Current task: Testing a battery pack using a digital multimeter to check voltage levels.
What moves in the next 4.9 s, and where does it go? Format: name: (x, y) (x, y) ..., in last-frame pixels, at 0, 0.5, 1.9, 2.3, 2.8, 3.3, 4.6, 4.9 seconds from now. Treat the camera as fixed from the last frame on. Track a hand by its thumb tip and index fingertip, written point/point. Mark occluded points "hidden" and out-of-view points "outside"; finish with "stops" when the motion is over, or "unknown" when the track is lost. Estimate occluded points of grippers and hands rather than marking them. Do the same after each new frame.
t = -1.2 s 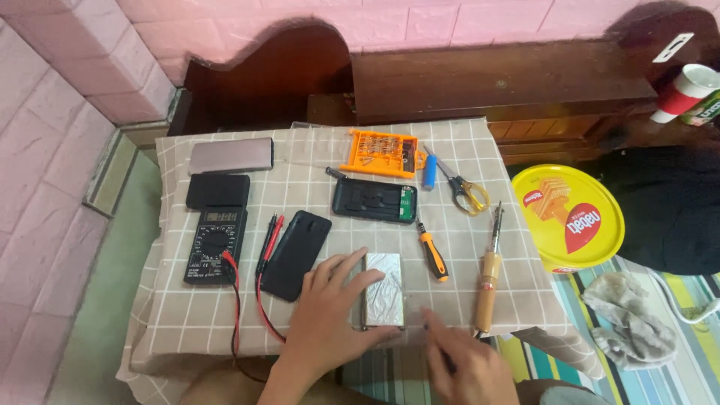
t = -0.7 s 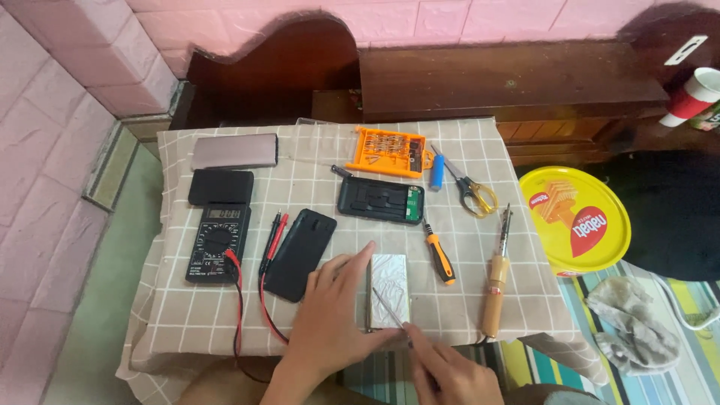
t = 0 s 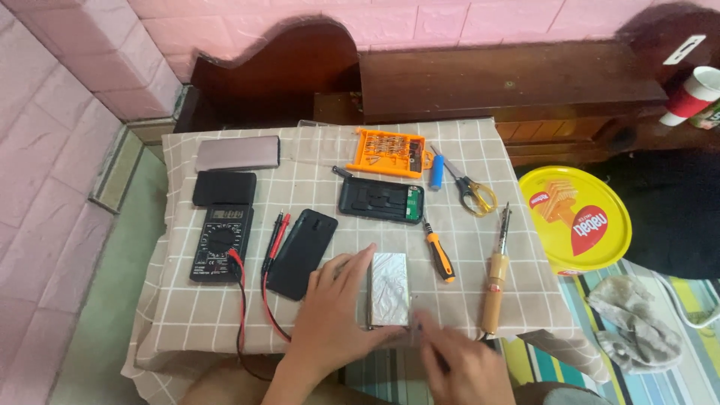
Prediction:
silver battery pack: (388, 289) (389, 289) (388, 288) (387, 271) (385, 252) (386, 257) stops
thin metal tool with blue handle: (416, 330) (427, 319) (416, 314) (411, 290) (412, 266) (414, 270) (407, 267) (410, 263)
black power bank cover: (303, 253) (303, 253) (303, 253) (303, 253) (297, 245) (296, 243) (299, 236) (309, 231)
left hand: (402, 329)/(373, 247) (404, 330)/(374, 249) (405, 327)/(369, 251) (405, 307)/(369, 241) (400, 289)/(368, 223) (403, 291)/(368, 228) (400, 296)/(371, 222) (347, 266)/(342, 233)
right hand: (422, 347)/(415, 309) (425, 336)/(422, 299) (425, 338)/(419, 295) (419, 320)/(411, 280) (418, 288)/(415, 261) stops

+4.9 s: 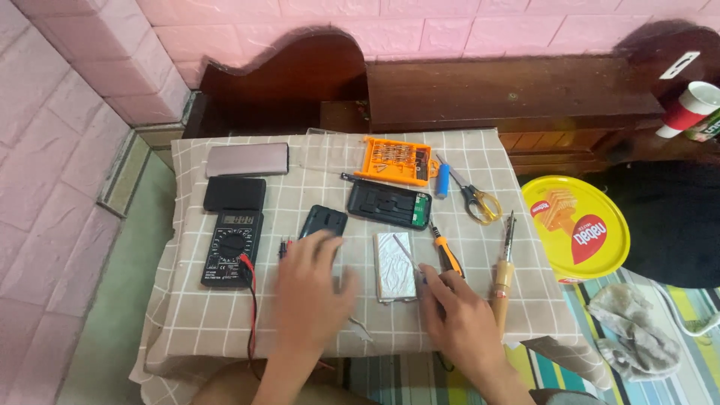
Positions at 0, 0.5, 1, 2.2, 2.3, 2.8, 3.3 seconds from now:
black power bank cover: (319, 237) (322, 216) stops
red and black multimeter probes: (285, 252) (285, 252) (285, 252) (286, 215) (288, 193) (304, 200) (302, 198)
left hand: (358, 273)/(353, 240) (347, 248)/(340, 219) (408, 301)/(376, 225) (281, 235)/(278, 234) (280, 212)/(274, 205) (306, 225)/(297, 214) (415, 307)/(378, 219)

